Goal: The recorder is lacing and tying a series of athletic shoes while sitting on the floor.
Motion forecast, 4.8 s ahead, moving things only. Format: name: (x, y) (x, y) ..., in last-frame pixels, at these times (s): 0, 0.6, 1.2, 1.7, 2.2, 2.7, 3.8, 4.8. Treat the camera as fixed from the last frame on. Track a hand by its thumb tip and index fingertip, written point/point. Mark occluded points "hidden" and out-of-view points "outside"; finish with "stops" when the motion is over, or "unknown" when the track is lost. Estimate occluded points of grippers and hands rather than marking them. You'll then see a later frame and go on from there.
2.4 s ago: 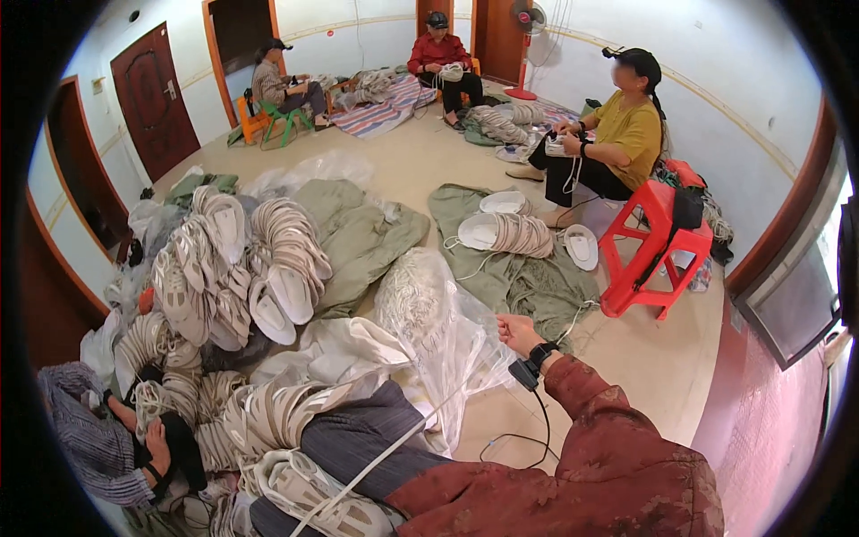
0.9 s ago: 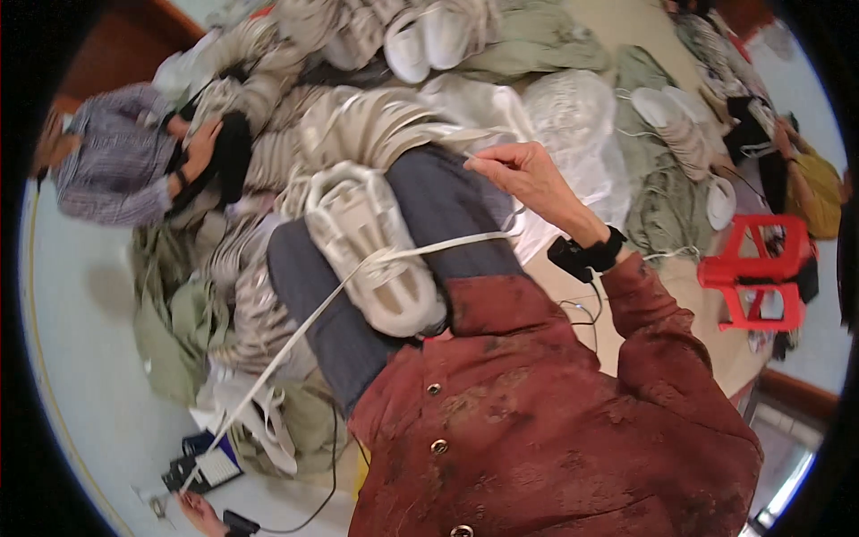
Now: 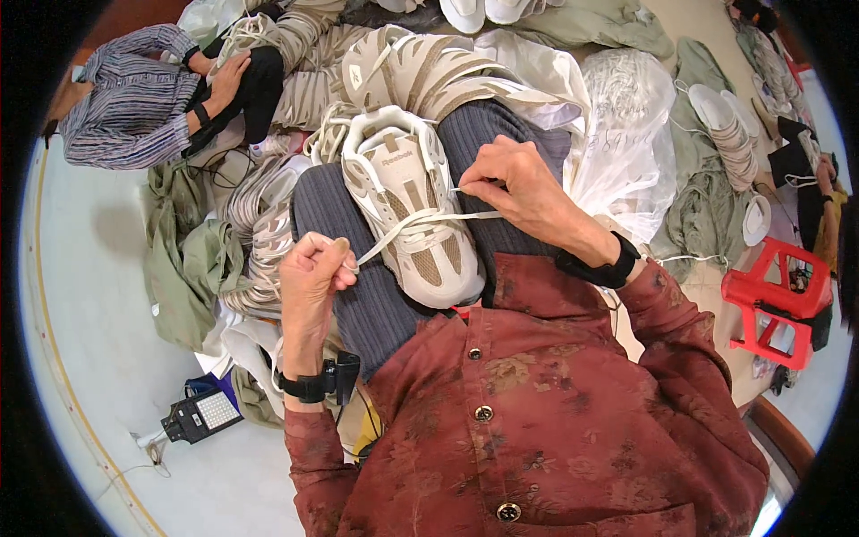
white flat shoelace: (419, 220) (420, 222) (422, 223) (418, 222) (410, 229) (412, 231) (424, 217) (448, 213)
left hand: (339, 238)/(337, 252) (354, 240)/(351, 251) (350, 240)/(362, 243) (358, 241)/(374, 238) (385, 231)/(395, 250) (386, 226)/(383, 242) (391, 196)/(393, 192) (428, 204)/(429, 198)
right hand: (470, 189)/(474, 188) (464, 196)/(467, 195) (454, 188)/(458, 187) (452, 193)/(457, 191) (408, 198)/(400, 196) (404, 211)/(396, 209) (531, 114)/(534, 110) (573, 172)/(576, 173)

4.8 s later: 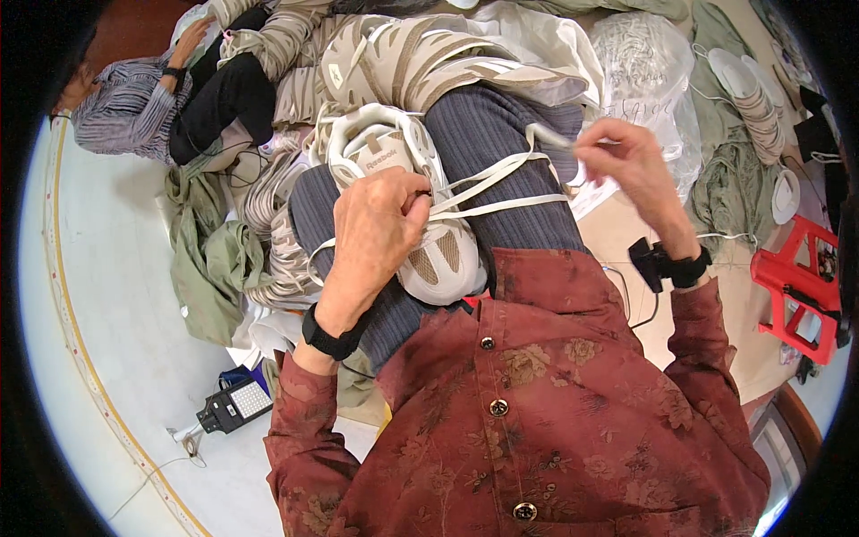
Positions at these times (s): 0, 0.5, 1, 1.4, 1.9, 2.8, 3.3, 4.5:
white flat shoelace: (443, 208) (436, 208) (417, 208) stops
left hand: (421, 200)/(422, 194) (424, 201)/(423, 195) (288, 188)/(291, 182) (200, 234)/(201, 234) (224, 235)/(226, 237) (229, 235)/(230, 235) (183, 253)/(184, 251) (210, 256)/(210, 237)
right hand: (579, 154)/(582, 155) (444, 195)/(452, 199) (609, 99)/(618, 98) (446, 220)/(451, 211) (439, 187)/(448, 189) (448, 192)/(457, 191) (454, 204)/(459, 199) (442, 184)/(435, 177)

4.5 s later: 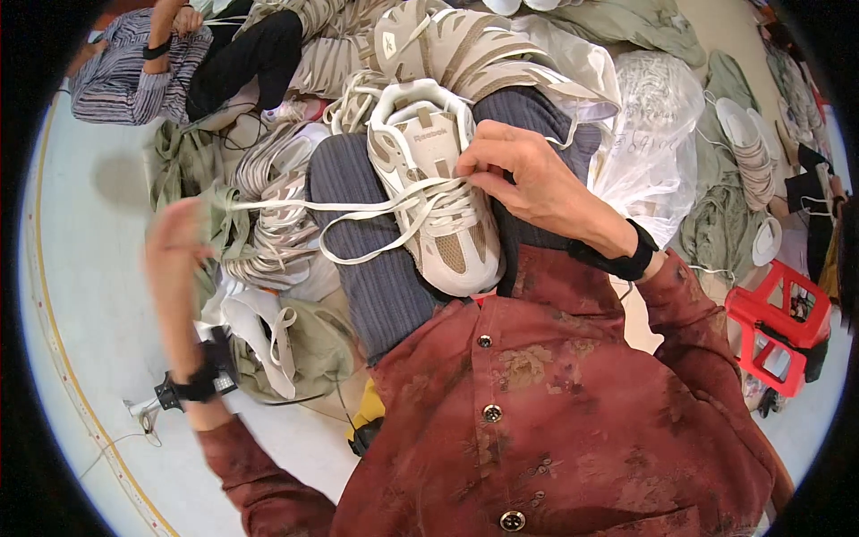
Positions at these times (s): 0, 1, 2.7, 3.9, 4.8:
left hand: (192, 227)/(194, 206) (357, 223)/(362, 222) (398, 203)/(387, 216) (374, 200)/(374, 225) (143, 322)/(145, 318)
right hand: (474, 177)/(470, 169) (553, 76)/(537, 70) (449, 196)/(461, 185) (488, 170)/(496, 171) (628, 147)/(625, 145)

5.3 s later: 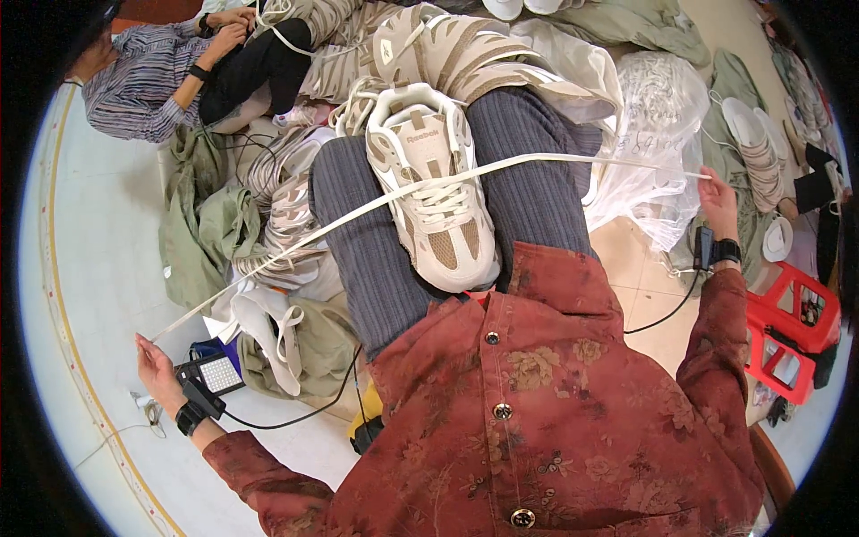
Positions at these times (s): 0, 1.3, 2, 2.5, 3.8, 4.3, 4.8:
white flat shoelace: (435, 188) (440, 191) (445, 190) (443, 191) (457, 210) (451, 182) (471, 188)
left hand: (148, 337)/(142, 329) (403, 195)/(411, 209) (411, 186)/(399, 199) (409, 186)/(400, 203) (389, 201)/(385, 218) (408, 161)/(410, 158) (440, 169)/(439, 166)
right hand: (712, 178)/(707, 168) (548, 143)/(544, 135) (489, 163)/(485, 159) (479, 161)/(478, 158) (418, 192)/(414, 187) (513, 123)/(516, 119) (514, 142)/(511, 149)

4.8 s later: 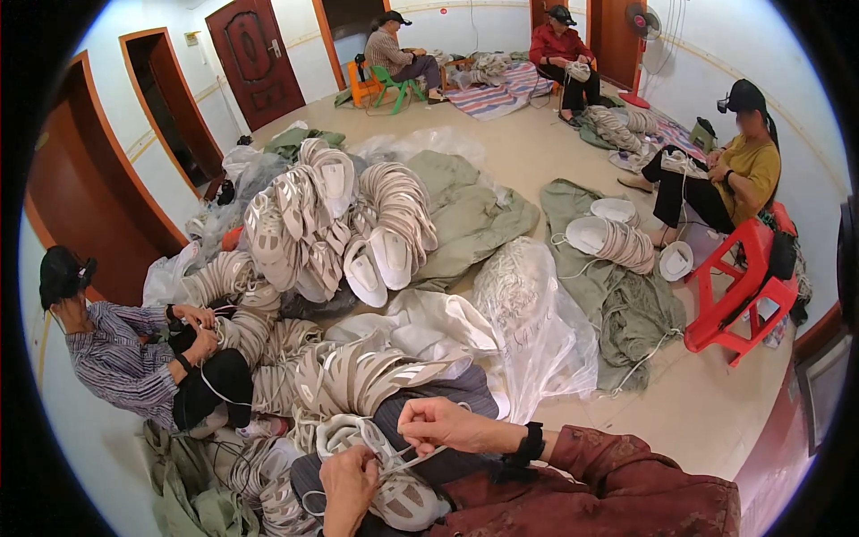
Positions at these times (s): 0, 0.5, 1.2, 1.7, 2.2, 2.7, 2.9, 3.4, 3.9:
white flat shoelace: (396, 466) (397, 468) (396, 462) (377, 473) stops
left hand: (372, 461)/(371, 459) (388, 464)/(385, 459) (382, 462)/(379, 462) (257, 481)/(257, 480) (270, 491)/(270, 493) (240, 500)/(239, 501) (205, 514)/(204, 516) outside outside
right hand: (403, 431)/(405, 434) (403, 453)/(406, 451) (400, 431)/(400, 431) (410, 433)/(408, 427) (399, 458)/(399, 454) (406, 456)/(411, 455) (404, 460)/(403, 460) (394, 463)/(386, 462) (398, 437)/(388, 433)

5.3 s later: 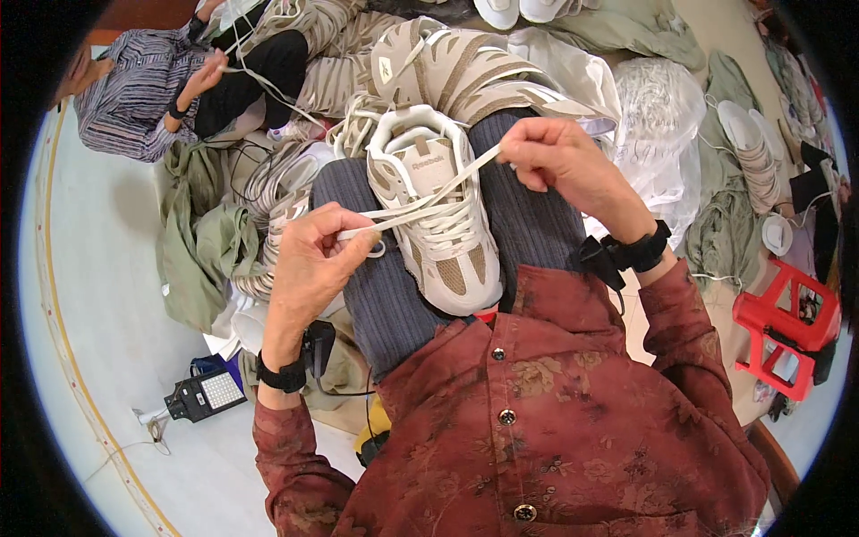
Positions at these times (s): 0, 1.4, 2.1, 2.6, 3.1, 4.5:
left hand: (369, 236)/(370, 234) (400, 214)/(399, 224) (374, 209)/(376, 234) (372, 214)/(378, 236) (367, 224)/(371, 241) (392, 210)/(400, 227)
right hand: (509, 151)/(509, 163) (485, 186)/(487, 175) (479, 177)/(491, 178) (482, 189)/(491, 186) (473, 197)/(483, 196) (488, 192)/(501, 190)

